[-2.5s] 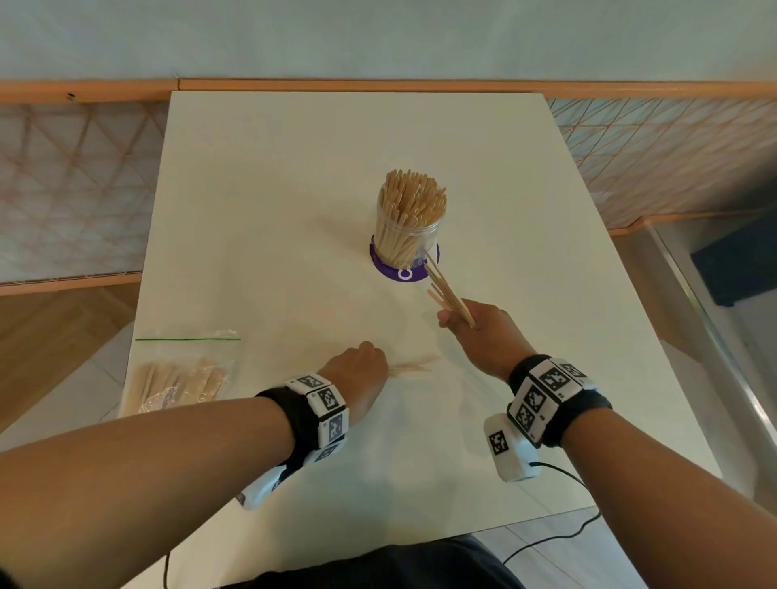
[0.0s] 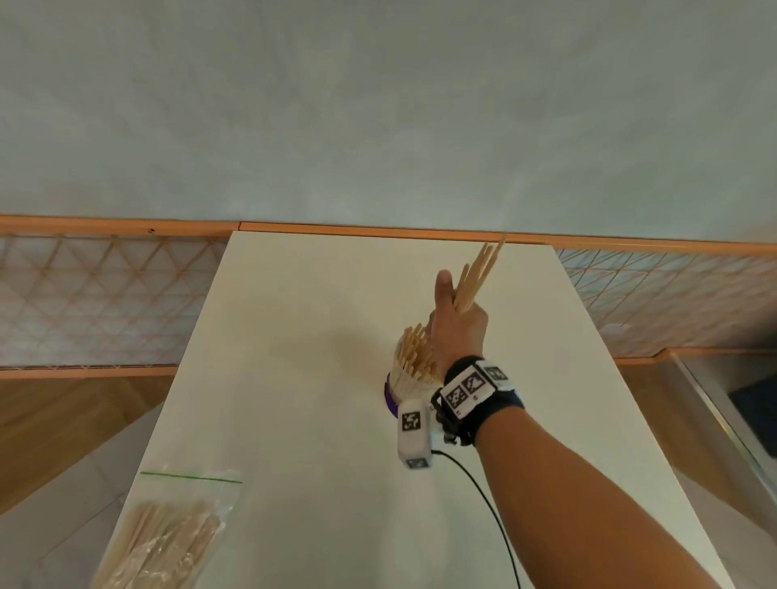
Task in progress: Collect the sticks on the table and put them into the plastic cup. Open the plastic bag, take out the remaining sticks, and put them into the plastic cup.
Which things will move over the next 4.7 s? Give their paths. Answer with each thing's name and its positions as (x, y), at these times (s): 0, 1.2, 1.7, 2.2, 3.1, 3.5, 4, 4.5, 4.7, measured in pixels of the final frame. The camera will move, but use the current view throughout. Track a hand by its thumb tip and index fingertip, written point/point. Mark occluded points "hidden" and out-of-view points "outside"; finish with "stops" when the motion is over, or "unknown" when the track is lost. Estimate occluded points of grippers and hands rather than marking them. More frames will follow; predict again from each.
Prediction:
clear zip bag of wooden sticks: (166, 537) (166, 537) (166, 537) (166, 537) (214, 454) (259, 399) (338, 428) (352, 450) (348, 450)

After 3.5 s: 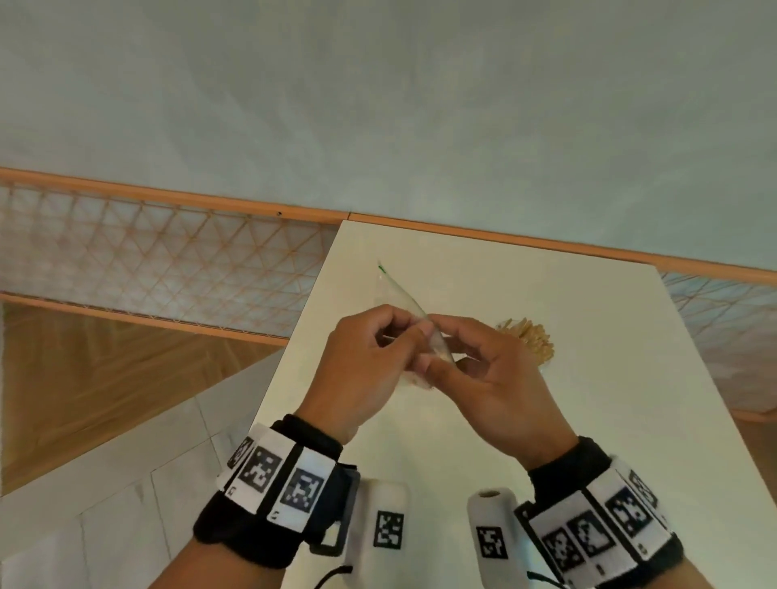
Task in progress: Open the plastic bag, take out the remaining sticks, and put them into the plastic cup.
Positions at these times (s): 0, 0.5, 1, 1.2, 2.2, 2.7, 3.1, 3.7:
clear zip bag of wooden sticks: (409, 334) (459, 367) (463, 387) (460, 387) (498, 402) (527, 388) (489, 364) (483, 384)
left hand: (428, 324)/(433, 332) (496, 333)/(493, 355) (495, 355)/(488, 374) (484, 365)/(479, 382) (489, 454)/(471, 425) (472, 412)/(468, 401) (477, 415)/(456, 405) (465, 416)/(445, 413)
right hand: (421, 352)/(413, 325) (510, 357)/(498, 366) (520, 372)/(496, 386) (512, 372)/(492, 385) (542, 375)/(510, 364) (545, 331)/(547, 318) (567, 353)/(550, 339) (504, 411)/(502, 349)

